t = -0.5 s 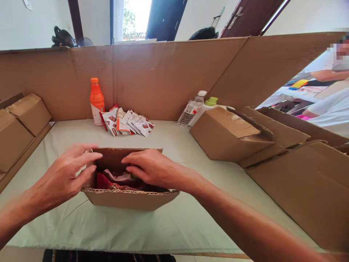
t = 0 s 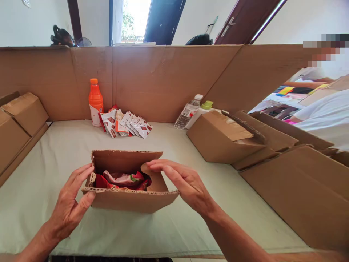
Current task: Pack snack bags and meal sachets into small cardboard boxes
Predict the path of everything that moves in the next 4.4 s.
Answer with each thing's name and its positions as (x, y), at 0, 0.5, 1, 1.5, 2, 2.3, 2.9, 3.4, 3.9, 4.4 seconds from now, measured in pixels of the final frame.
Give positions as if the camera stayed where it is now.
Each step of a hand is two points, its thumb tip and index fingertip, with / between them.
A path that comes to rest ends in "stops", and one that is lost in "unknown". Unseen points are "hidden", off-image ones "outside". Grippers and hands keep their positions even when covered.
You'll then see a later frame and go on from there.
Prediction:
small cardboard box of snacks: (130, 183) (134, 186) (130, 187) (78, 169) (50, 125) (49, 119) (65, 112) stops
small cardboard box with loose flaps: (222, 137) (222, 137) (222, 137) (222, 137) (222, 137) (222, 137) (222, 137) (222, 137) (224, 129) (205, 155)
left hand: (92, 191)/(96, 171) (94, 181)/(92, 162) (95, 188)/(103, 172) (71, 206)/(72, 183) (54, 139)/(47, 133) (51, 129)/(43, 123) (71, 161)/(68, 154) (103, 181)/(100, 168) (130, 196)/(135, 182) (125, 193)/(123, 175)
right hand: (163, 167)/(149, 172) (160, 165)/(157, 141) (161, 196)/(153, 175) (120, 167)/(116, 150) (75, 160)/(74, 148) (76, 161)/(74, 152) (73, 161)/(74, 156) (172, 146)/(169, 138) (227, 125)/(236, 117) (204, 142)/(196, 140)

